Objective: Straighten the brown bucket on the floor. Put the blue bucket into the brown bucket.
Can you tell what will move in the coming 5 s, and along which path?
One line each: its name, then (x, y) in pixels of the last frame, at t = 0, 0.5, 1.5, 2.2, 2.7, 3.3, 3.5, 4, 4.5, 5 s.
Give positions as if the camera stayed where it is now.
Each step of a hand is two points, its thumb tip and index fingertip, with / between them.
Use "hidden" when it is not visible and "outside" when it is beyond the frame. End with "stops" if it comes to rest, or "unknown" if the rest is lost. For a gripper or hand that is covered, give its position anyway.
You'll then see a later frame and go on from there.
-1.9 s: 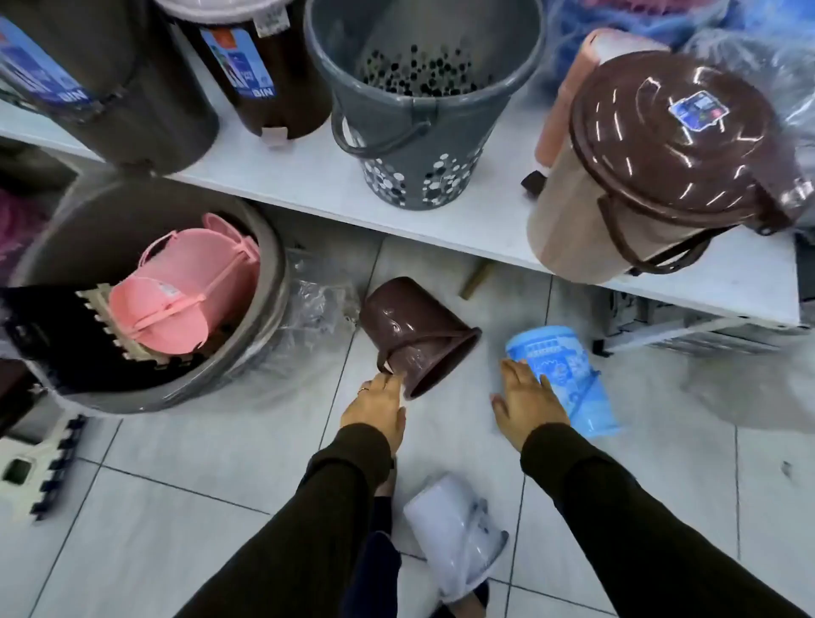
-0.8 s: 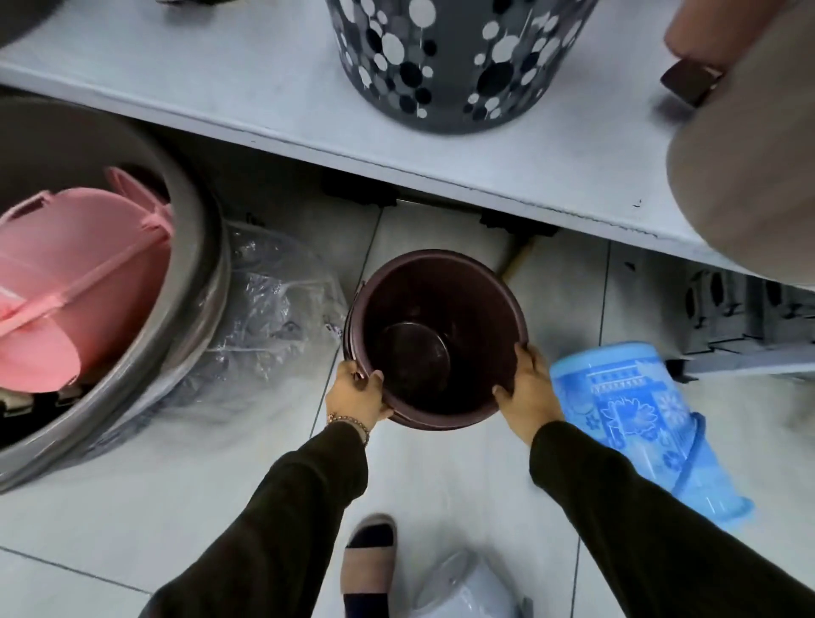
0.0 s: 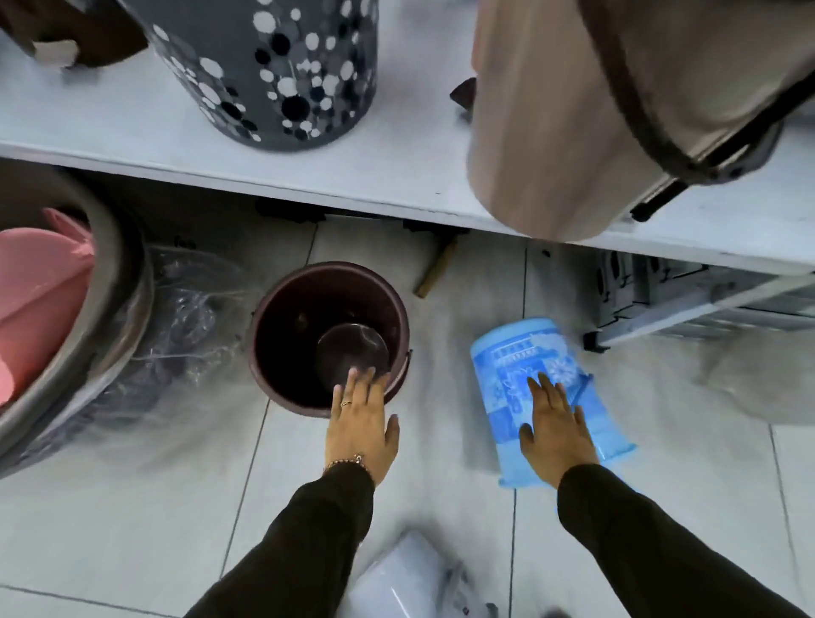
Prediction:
blue patterned bucket: (545, 398) (553, 398) (598, 382) (598, 382) (598, 382) (598, 382) (598, 382) (619, 406) (414, 395) (301, 344)
small white bucket: (414, 584) (414, 584) (414, 584) (414, 584) (447, 568) (460, 553) stops
left hand: (397, 416)/(390, 376) (551, 491)/(529, 469) (555, 439)/(521, 401) outside outside (445, 550)/(409, 514) (513, 459)/(486, 437) (561, 427)/(544, 418) (298, 447)/(283, 444) (221, 391)/(205, 372)
right hand: (535, 430)/(540, 380) (632, 460)/(632, 446) (686, 459)/(711, 406) outside (499, 613)/(504, 555) (595, 519)/(612, 493) (653, 449)/(668, 454) (705, 476)/(698, 459) (566, 425)/(560, 395) (384, 352)/(398, 331)

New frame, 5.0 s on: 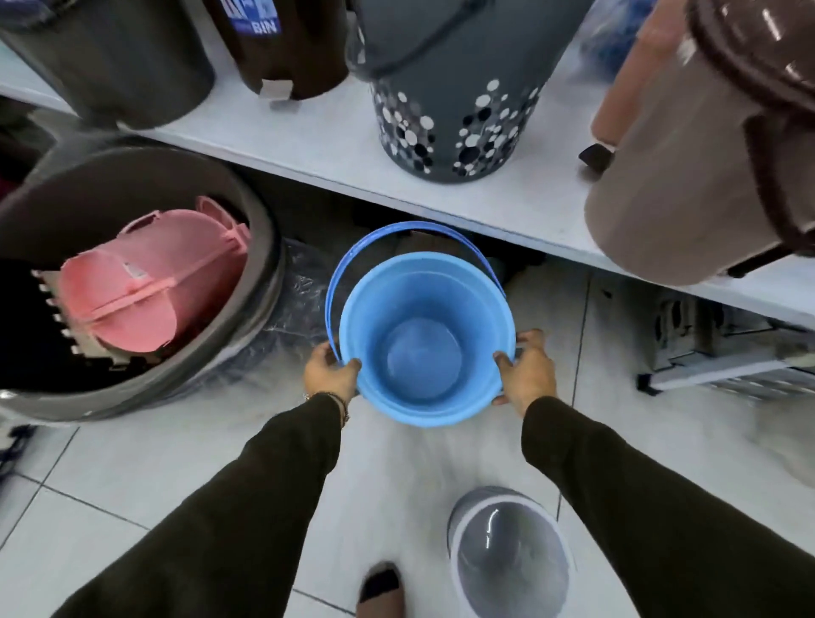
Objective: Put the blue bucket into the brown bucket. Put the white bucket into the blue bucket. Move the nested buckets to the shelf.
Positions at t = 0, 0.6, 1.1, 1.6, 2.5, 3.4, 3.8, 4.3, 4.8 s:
brown bucket: (415, 342) (415, 342) (415, 342) (415, 342) (415, 342) (417, 459) (425, 540) outside outside
blue patterned bucket: (427, 338) (419, 362) (434, 420) (434, 420) (434, 420) (427, 382) (448, 464) hidden hidden
small white bucket: (511, 556) (511, 556) (511, 556) (533, 530) (417, 355) (429, 381) (455, 433) (613, 276) hidden
left hand: (358, 366)/(341, 348) (375, 392)/(361, 362) (457, 528)/(445, 502) (488, 569)/(478, 537) (370, 390)/(354, 366) (377, 401)/(351, 362) (370, 462)/(358, 399) unknown
right hand: (499, 355)/(511, 340) (480, 398)/(510, 374) (553, 564)/(585, 537) (591, 613)/(593, 598) (459, 386)/(468, 378) (474, 414)/(487, 408) (515, 494)/(534, 478) unknown

